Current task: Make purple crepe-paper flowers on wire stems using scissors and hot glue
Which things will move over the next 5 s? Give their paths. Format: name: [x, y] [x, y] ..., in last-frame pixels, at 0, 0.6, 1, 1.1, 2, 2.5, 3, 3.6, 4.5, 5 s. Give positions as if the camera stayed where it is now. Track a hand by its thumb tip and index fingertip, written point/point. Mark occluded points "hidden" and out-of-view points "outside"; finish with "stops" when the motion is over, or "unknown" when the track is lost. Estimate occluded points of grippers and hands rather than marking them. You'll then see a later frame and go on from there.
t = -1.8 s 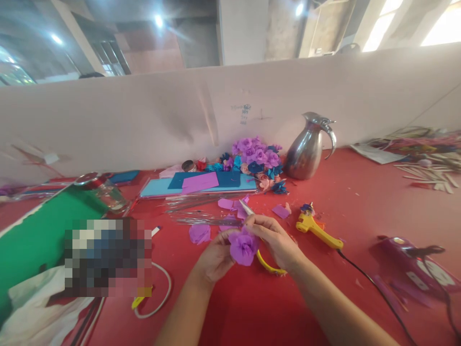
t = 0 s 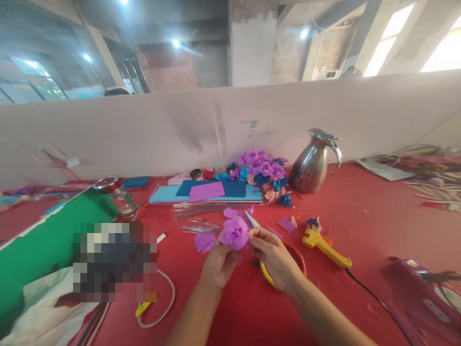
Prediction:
purple crepe-paper flower: [235, 233] [239, 233] [242, 238] [241, 238] [227, 173] [232, 173] stops
left hand: [240, 240]/[234, 229] [242, 243]/[235, 226] [244, 242]/[239, 237] [243, 241]/[239, 236] [251, 233]/[256, 229] [251, 244]/[257, 244] [221, 235]/[229, 225] [224, 240]/[225, 242] [222, 240]/[226, 244] unknown
right hand: [249, 237]/[250, 239] [251, 238]/[251, 233] [248, 241]/[242, 237] [248, 242]/[242, 239] [227, 170]/[225, 171] [237, 178]/[232, 174] [265, 261]/[256, 262] [289, 261]/[279, 260] [322, 233]/[324, 239] unknown

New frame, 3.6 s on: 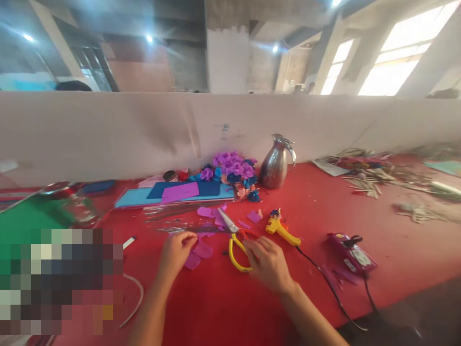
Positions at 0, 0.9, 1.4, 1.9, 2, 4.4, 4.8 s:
black-framed eyeglasses: hidden hidden hidden [230, 302] [224, 296] [128, 205] [128, 205]
right hand: [252, 247]/[246, 248] [277, 219]/[280, 225] unknown

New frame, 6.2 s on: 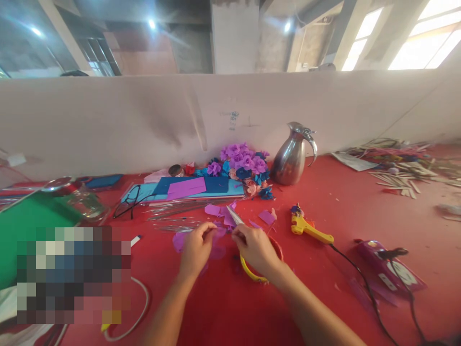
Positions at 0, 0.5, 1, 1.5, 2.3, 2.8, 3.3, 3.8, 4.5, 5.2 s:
scissors with yellow and red handles: [241, 225] [241, 225] [246, 234] [273, 260] [297, 239] [288, 227] stops
left hand: [216, 230]/[219, 232] [217, 227]/[218, 229] [212, 233]/[217, 236] [211, 232]/[216, 235] [215, 228]/[220, 230] [217, 229]/[222, 232] [219, 229]/[223, 232] [220, 229]/[224, 230] [223, 227]/[220, 227] [232, 233]/[228, 229]
right hand: [238, 239]/[235, 241] [267, 242]/[268, 242] [262, 258]/[264, 257] [296, 303]/[291, 284] [318, 270]/[315, 267] [286, 243]/[281, 241] [268, 235]/[262, 237] [272, 236]/[270, 243] [227, 234]/[232, 236] [235, 227]/[235, 230]

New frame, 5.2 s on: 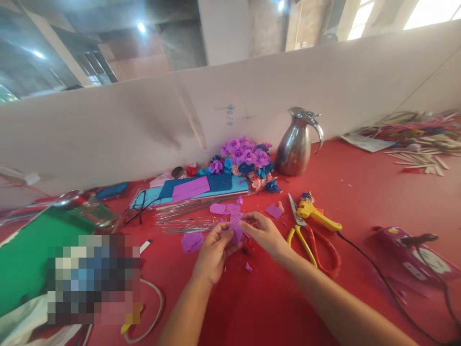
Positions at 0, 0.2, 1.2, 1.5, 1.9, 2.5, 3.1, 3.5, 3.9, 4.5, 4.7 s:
small purple crepe-paper piece: [236, 229] [238, 230] [238, 232] [238, 233] [239, 229] [241, 244] [243, 239] [240, 239] [237, 239] [231, 240] [231, 238]
left hand: [237, 231]/[232, 227] [238, 232]/[234, 228] [233, 234]/[232, 230] [234, 235]/[233, 233] [232, 234]/[230, 235] [209, 230]/[213, 230] [222, 236]/[226, 237] [221, 236]/[226, 236] [219, 229]/[223, 230] [228, 229]/[227, 231] [235, 234]/[233, 230]
right hand: [239, 225]/[240, 228] [237, 225]/[240, 232] [240, 223]/[241, 229] [240, 224]/[241, 231] [242, 221]/[244, 228] [244, 237]/[240, 237] [246, 237]/[239, 228] [240, 240]/[232, 237] [240, 240]/[232, 237] [232, 235]/[233, 235] [231, 238]/[236, 237]

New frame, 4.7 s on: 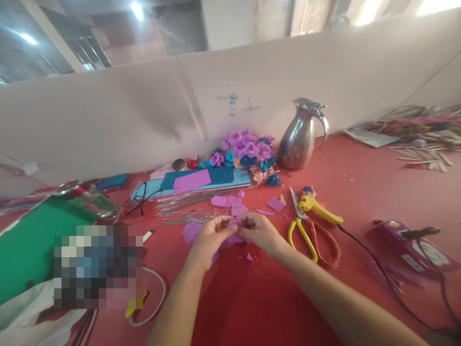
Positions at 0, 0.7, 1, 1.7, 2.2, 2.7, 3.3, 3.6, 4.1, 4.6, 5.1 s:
yellow hot glue gun: [318, 209] [318, 209] [317, 205] [320, 271] [293, 275] [295, 270] [301, 268] [301, 269] [295, 273] [305, 270] [327, 207]
small purple crepe-paper piece: [233, 229] [236, 239] [244, 255] [263, 260] [260, 261] [260, 260] [262, 261] [262, 261] [260, 261] [262, 260] [257, 250]
left hand: [237, 225]/[235, 221] [242, 230]/[238, 231] [248, 242]/[245, 245] [260, 253]/[260, 254] [259, 253]/[259, 254] [259, 257]/[259, 257] [260, 258]/[258, 256] [259, 257]/[258, 256] [260, 258]/[259, 257] [259, 257]/[258, 256] [254, 247]/[250, 241]
right hand: [233, 229]/[238, 228] [241, 234]/[238, 236] [319, 211]/[320, 205] [323, 289]/[317, 281] [297, 293]/[313, 304] [298, 287]/[313, 297] [302, 283]/[329, 301] [303, 285]/[330, 303] [296, 290]/[315, 301] [304, 289]/[322, 301] [325, 209]/[333, 208]

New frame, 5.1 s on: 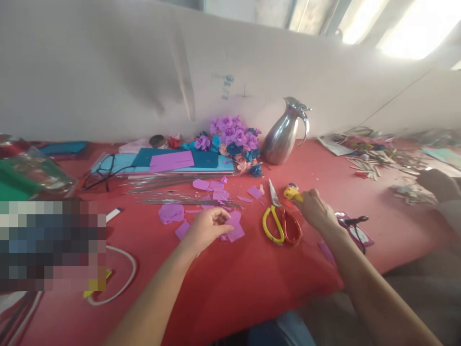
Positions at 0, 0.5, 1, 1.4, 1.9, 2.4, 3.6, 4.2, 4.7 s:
small purple crepe-paper piece: [235, 231] [216, 211] [231, 195] [228, 197] [225, 200] [225, 200] [225, 205] stops
thin wire stem: hidden hidden [208, 199] [217, 204] [215, 203] [216, 204] hidden hidden hidden
left hand: [232, 228]/[229, 223] [217, 222]/[219, 211] [203, 196]/[205, 190] [220, 206]/[218, 202] [218, 204]/[216, 205] [220, 205]/[216, 206] [222, 207]/[218, 210] [220, 207]/[218, 211] [218, 207]/[219, 211]
right hand: [295, 199]/[300, 199] [225, 215]/[220, 223] [236, 187]/[236, 192] [233, 189]/[232, 193] [230, 191]/[229, 195] [228, 199]/[227, 199] [226, 200]/[224, 204] stops

